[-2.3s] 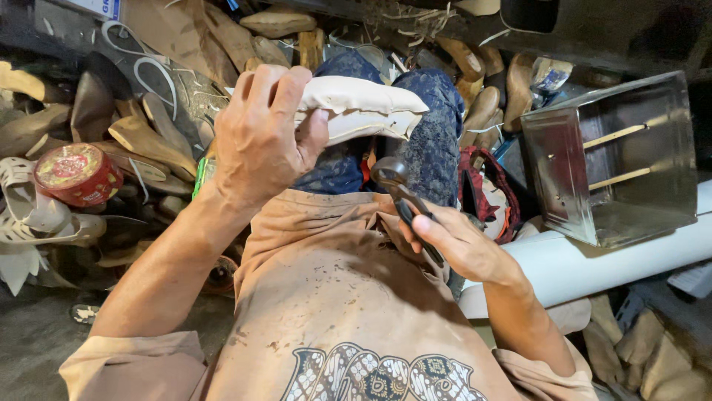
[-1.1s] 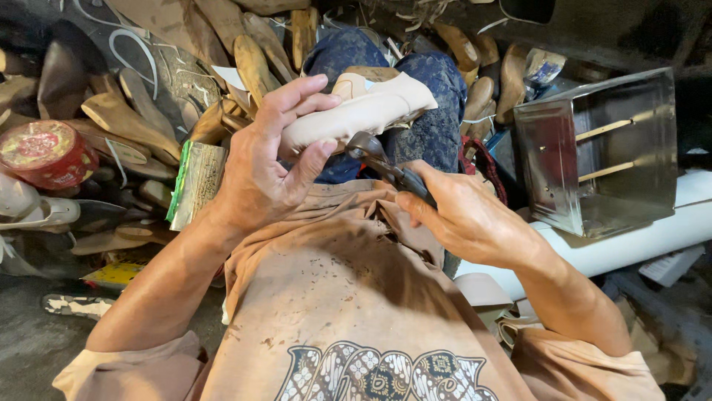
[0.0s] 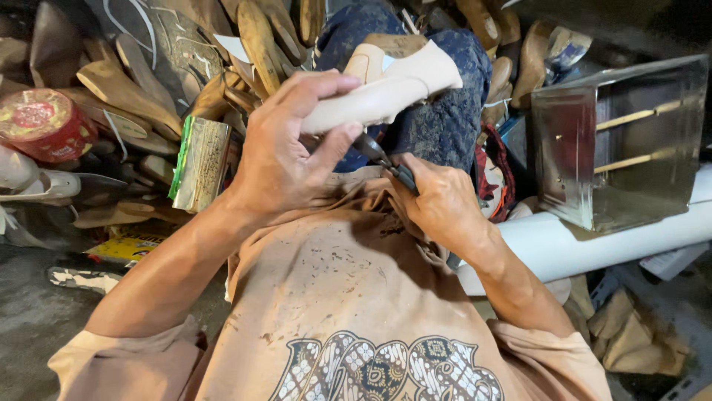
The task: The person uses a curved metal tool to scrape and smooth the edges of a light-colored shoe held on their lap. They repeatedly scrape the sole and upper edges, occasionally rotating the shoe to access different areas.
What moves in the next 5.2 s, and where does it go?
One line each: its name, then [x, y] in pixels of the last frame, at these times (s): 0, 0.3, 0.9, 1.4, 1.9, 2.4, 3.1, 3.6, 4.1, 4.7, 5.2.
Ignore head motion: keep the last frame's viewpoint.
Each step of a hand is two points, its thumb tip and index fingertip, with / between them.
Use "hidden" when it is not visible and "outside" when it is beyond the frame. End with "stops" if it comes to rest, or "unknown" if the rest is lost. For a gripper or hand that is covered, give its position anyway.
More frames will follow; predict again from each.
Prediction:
cream shoe on a wooden last: [376, 91] [383, 80] [390, 80] [371, 84] [385, 114] [380, 109] [382, 106] [376, 107] [375, 110] [363, 113] [357, 109]
dark metal pincers: [387, 164] [381, 162] [382, 172] [426, 219] [430, 226] stops
wooden-handled cobbler's hammer: hidden hidden hidden hidden hidden [466, 123] [428, 142] [429, 125] [407, 125] [405, 128] [370, 120]
left hand: [352, 126]/[352, 83] [356, 113]/[354, 76] [356, 123]/[346, 88] [353, 108]/[340, 80] [364, 98]/[355, 95] [362, 102]/[362, 84] [354, 102]/[364, 86] [347, 106]/[361, 88] [347, 131]/[357, 93] [351, 131]/[357, 88] [348, 132]/[350, 101]
right hand: [390, 178]/[400, 175] [386, 182]/[388, 156] [387, 184]/[389, 182] [433, 220]/[439, 189] outside [441, 125]/[447, 131] [404, 139]/[416, 138] [397, 139]/[402, 141] [393, 133]/[395, 128] [365, 124]/[374, 117] [322, 116]/[338, 114]

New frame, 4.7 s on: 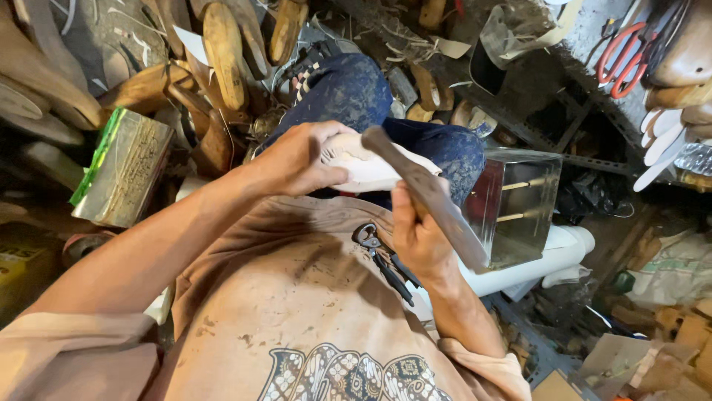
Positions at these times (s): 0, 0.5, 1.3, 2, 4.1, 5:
cream shoe on a wooden last: [365, 163] [359, 157] [368, 154] [397, 181] [400, 144] [387, 164]
wooden-handled cobbler's hammer: [423, 195] [404, 188] [475, 209] [484, 239] hidden [630, 88]
left hand: [353, 178]/[360, 138] [349, 177]/[350, 146] [361, 173]/[350, 117] [417, 209]/[420, 146] [391, 152]/[409, 129] [387, 149]/[416, 130]
right hand: [389, 184]/[392, 177] [361, 174]/[371, 173] [451, 204]/[442, 200] [462, 233]/[453, 230] unknown

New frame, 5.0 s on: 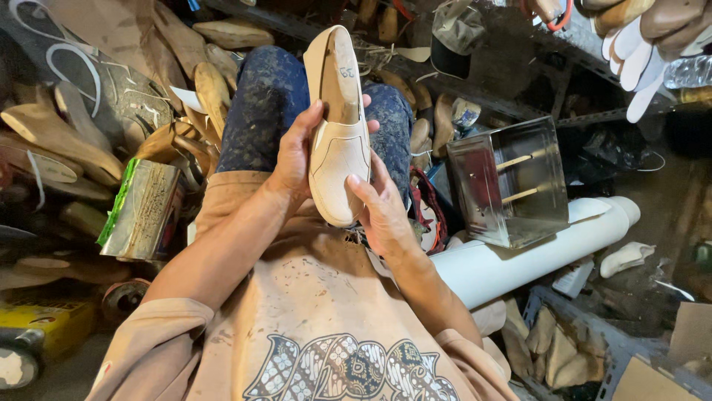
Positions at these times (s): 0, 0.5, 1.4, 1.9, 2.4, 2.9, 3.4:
cream shoe on a wooden last: [337, 128] [334, 131] [322, 118] [348, 108] stops
wooden-handled cobbler's hammer: [545, 11] [545, 11] [545, 11] [522, 31] [497, 52] [471, 74] [494, 100]
left hand: [321, 102]/[350, 88] [314, 100]/[344, 96] [297, 84]/[333, 88] [341, 164]/[344, 148] [348, 144]/[343, 119] [349, 138]/[347, 118] [353, 146]/[344, 115]
right hand: [351, 177]/[363, 144] [360, 199]/[376, 151] [390, 196]/[390, 178] [507, 11]/[520, 6] unknown

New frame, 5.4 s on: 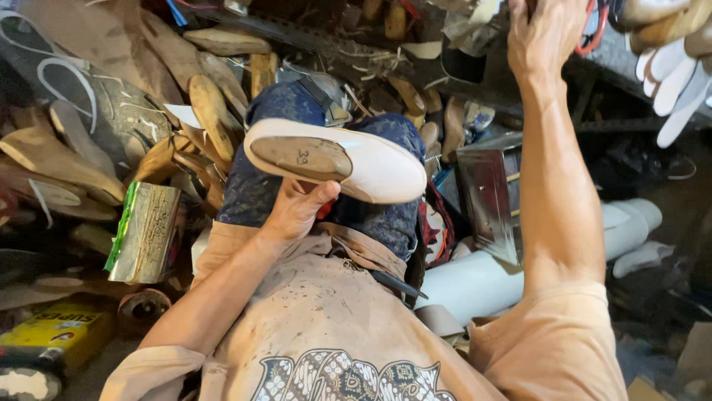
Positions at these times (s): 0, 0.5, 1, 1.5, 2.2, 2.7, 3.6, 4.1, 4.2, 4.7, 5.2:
cream shoe on a wooden last: [336, 162] [316, 152] [346, 198] [346, 189] [339, 168] [342, 167] [353, 153] [345, 144] [343, 144] [341, 149] [340, 150]
dark metal pincers: [380, 277] [370, 268] [407, 260] [436, 257] [349, 221] [350, 216] [357, 266] stops
wooden-handled cobbler's hammer: hidden [555, 59] [555, 59] [555, 59] [555, 59] [555, 59] [505, 101] [477, 124] [431, 182] [382, 205] [377, 219]
left hand: [332, 185]/[339, 163] [267, 123]/[320, 105] [317, 162]/[340, 140] [346, 239]/[332, 161] [315, 197]/[314, 157] [312, 188]/[313, 158] [331, 169]/[332, 167] [339, 176]/[323, 150] [339, 178]/[324, 151] [339, 188]/[325, 151] [342, 198]/[326, 155]

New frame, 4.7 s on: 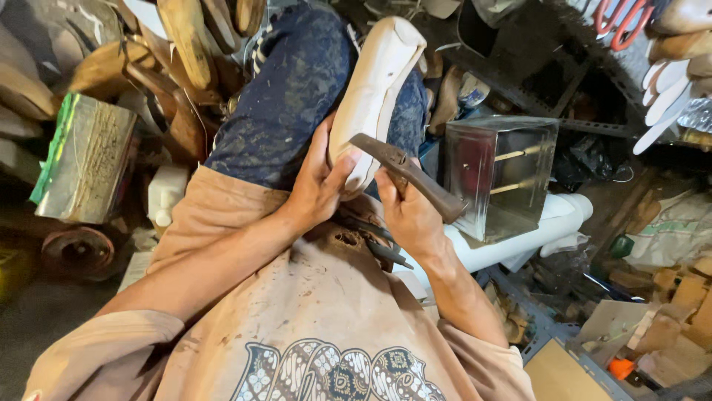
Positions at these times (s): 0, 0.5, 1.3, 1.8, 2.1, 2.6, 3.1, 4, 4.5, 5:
cream shoe on a wooden last: [374, 102] [371, 104] [367, 135] [369, 135] [359, 137] [357, 138] [351, 136] [361, 130] [390, 167] [398, 131]
dark metal pincers: [373, 241] [373, 241] [373, 241] [373, 241] [373, 241] [373, 241] [373, 241] [373, 241] [373, 241] [369, 226]
wooden-handled cobbler's hammer: [405, 174] [396, 188] [484, 184] [393, 159] [405, 147] [372, 149] [429, 150] [455, 152] outside hidden
left hand: [364, 148]/[349, 101] [361, 159]/[348, 106] [342, 141]/[340, 82] [361, 162]/[340, 86] [360, 167]/[332, 85] [357, 169]/[295, 48] [356, 161]/[298, 47] [341, 154]/[308, 51] [361, 201]/[392, 131] [415, 133]/[413, 102]
right hand: [389, 168]/[394, 168] [378, 184]/[390, 187] [466, 194]/[482, 177] [401, 178]/[410, 159] [383, 161]/[394, 145] [362, 157]/[377, 146] [411, 159]/[409, 155] [441, 162]/[440, 165] outside [378, 238]/[392, 229]

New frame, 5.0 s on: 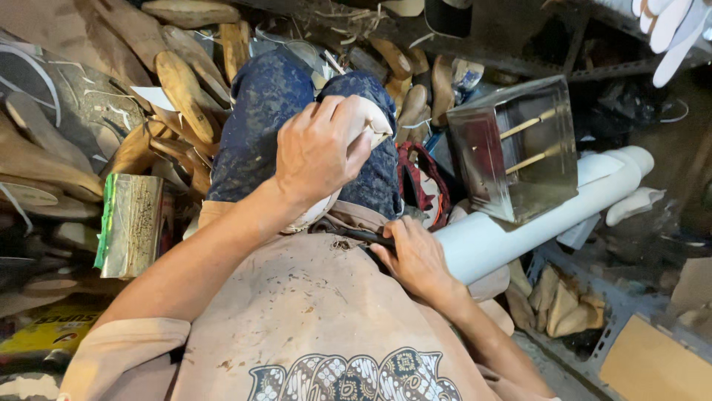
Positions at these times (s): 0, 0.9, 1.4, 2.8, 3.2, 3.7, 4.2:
cream shoe on a wooden last: [350, 139] [352, 149] [368, 132] [376, 150] [368, 146] [361, 144] [364, 139]
dark metal pincers: [358, 234] [394, 191] [402, 177] [425, 189] [412, 178] [401, 203] [395, 183]
left hand: [367, 136]/[355, 110] [355, 160]/[361, 104] [364, 154]/[367, 111] [373, 179]/[380, 127] [369, 161]/[370, 122] [367, 160]/[369, 120] [357, 153]/[365, 118]
right hand: [376, 244]/[387, 232] [400, 209]/[390, 190] [422, 190]/[393, 194] [451, 212]/[437, 170] [446, 189]/[435, 164] [414, 219]/[410, 195] [405, 199]/[382, 199]

